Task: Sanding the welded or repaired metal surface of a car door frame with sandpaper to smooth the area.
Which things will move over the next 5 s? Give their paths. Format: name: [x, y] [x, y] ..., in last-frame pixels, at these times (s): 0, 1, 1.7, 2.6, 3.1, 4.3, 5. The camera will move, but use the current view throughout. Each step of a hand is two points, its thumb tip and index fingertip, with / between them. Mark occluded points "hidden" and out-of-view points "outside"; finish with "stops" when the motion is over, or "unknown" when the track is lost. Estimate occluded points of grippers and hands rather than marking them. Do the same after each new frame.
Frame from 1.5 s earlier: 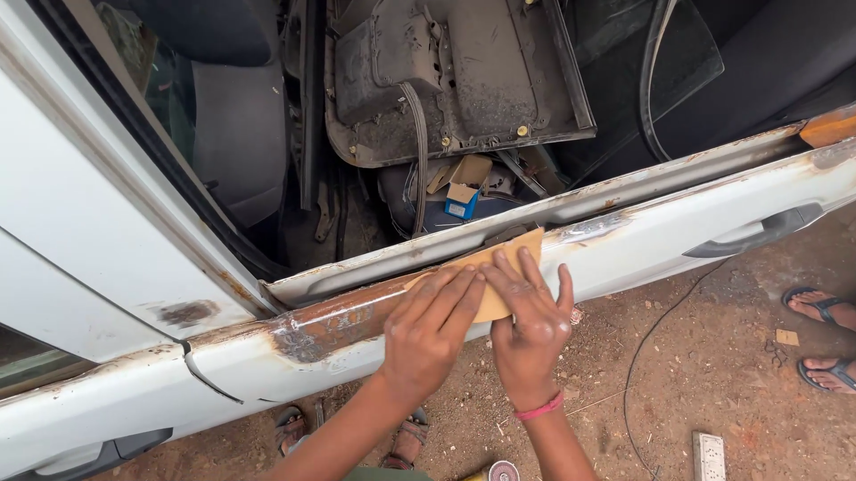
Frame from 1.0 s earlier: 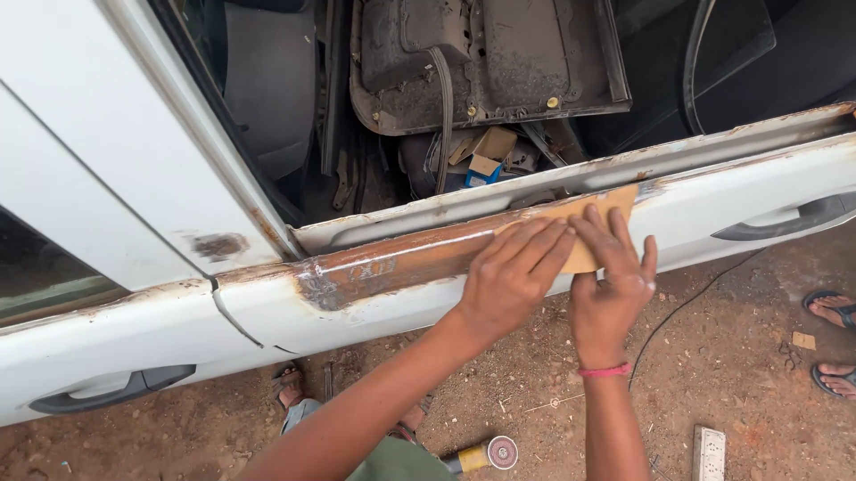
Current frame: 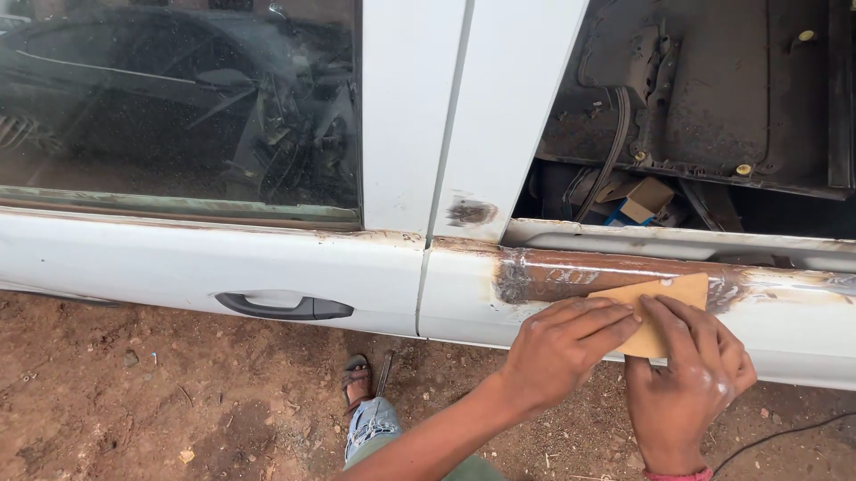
folded tan sandpaper disc: [650, 313] [624, 342] [841, 356] [835, 340] [537, 308] [571, 319] [562, 337]
left hand: [609, 345]/[633, 319] [596, 363]/[619, 341] [552, 291]/[556, 276] [535, 298]/[543, 269] [461, 204]/[475, 183] [708, 237]/[704, 219] [704, 232]/[706, 222]
right hand: [640, 348]/[648, 305] [628, 379]/[626, 332] [810, 343]/[849, 340] [819, 334]/[835, 331] [548, 331]/[564, 291] [540, 345]/[594, 323] [501, 350]/[558, 338]

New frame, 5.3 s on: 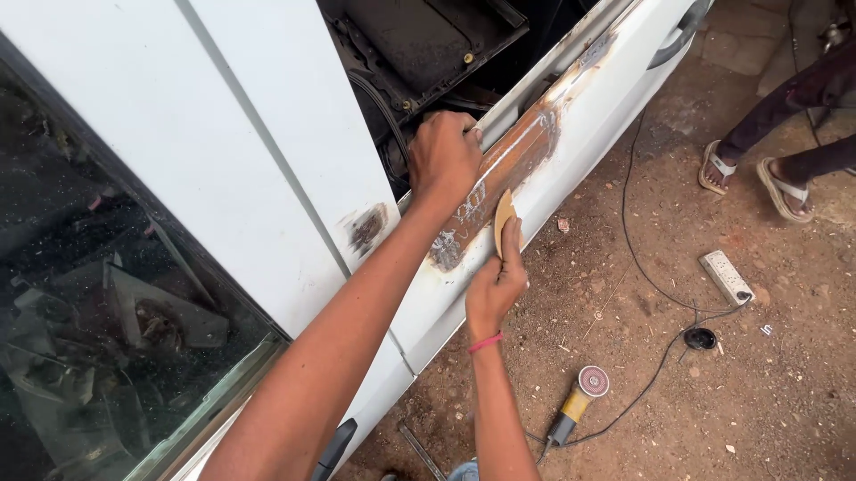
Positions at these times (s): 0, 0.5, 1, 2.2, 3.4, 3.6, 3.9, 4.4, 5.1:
folded tan sandpaper disc: [504, 220] [501, 211] [533, 158] [609, 82] [533, 158] [511, 168] [512, 186] [474, 239] [482, 226]
left hand: [478, 130]/[475, 131] [476, 133]/[473, 132] [496, 170]/[491, 152] [501, 160]/[490, 164] [502, 148]/[505, 128] [461, 168]/[469, 139] [457, 171]/[473, 146] [459, 176]/[469, 165] [467, 171]/[469, 166]
right hand: [488, 273]/[502, 229] [505, 240]/[511, 192] [540, 184]/[545, 137] [594, 128]/[583, 86] [540, 183]/[537, 147] [508, 197]/[517, 168] [493, 229]/[505, 198] [475, 262]/[489, 231] [480, 257]/[494, 226]

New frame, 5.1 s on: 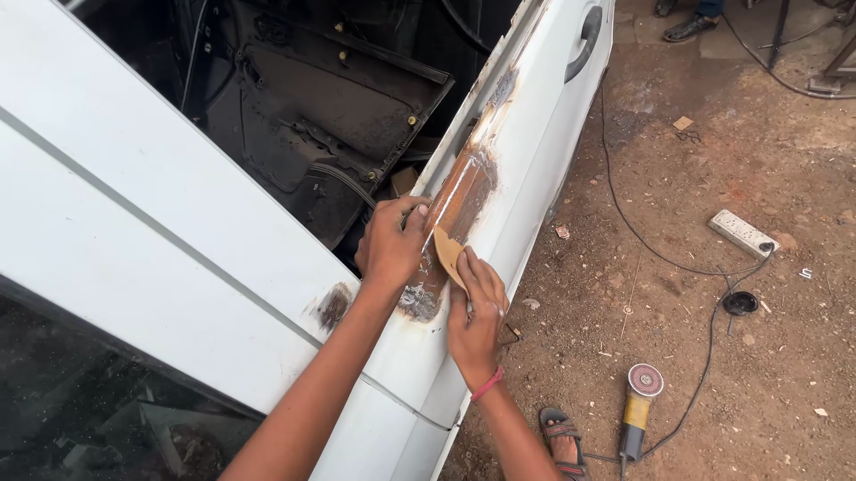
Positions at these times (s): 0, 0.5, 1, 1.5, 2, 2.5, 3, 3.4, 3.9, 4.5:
folded tan sandpaper disc: [451, 257] [471, 207] [406, 342] [425, 267] [404, 328] [414, 268] [441, 225] [440, 192] [431, 306] [442, 282]
left hand: [421, 212]/[423, 206] [422, 210]/[418, 214] [424, 210]/[425, 197] [430, 205]/[420, 175] [432, 183]/[417, 150] [434, 212]/[416, 194] [436, 181]/[410, 205] [423, 180]/[408, 198] [428, 192]/[409, 197] [406, 205]/[404, 193]
right hand: [458, 285]/[462, 254] [463, 253]/[471, 223] [433, 355]/[410, 320] [429, 309]/[408, 268] [424, 332]/[386, 326] [436, 291]/[411, 265] [468, 240]/[439, 230] [456, 219]/[429, 213] [462, 271]/[432, 272] [466, 279]/[450, 245]

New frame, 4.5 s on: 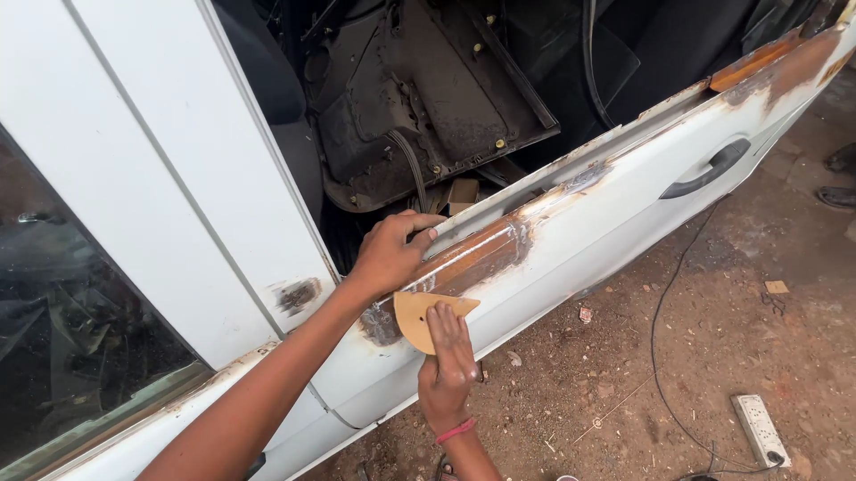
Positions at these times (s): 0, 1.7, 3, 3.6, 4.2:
folded tan sandpaper disc: [428, 318] hidden [593, 188] [426, 280] [508, 288]
left hand: [435, 234]/[442, 220] [409, 168]/[417, 151] [246, 298]/[236, 263] [300, 252]/[285, 235] [251, 321]/[243, 301]

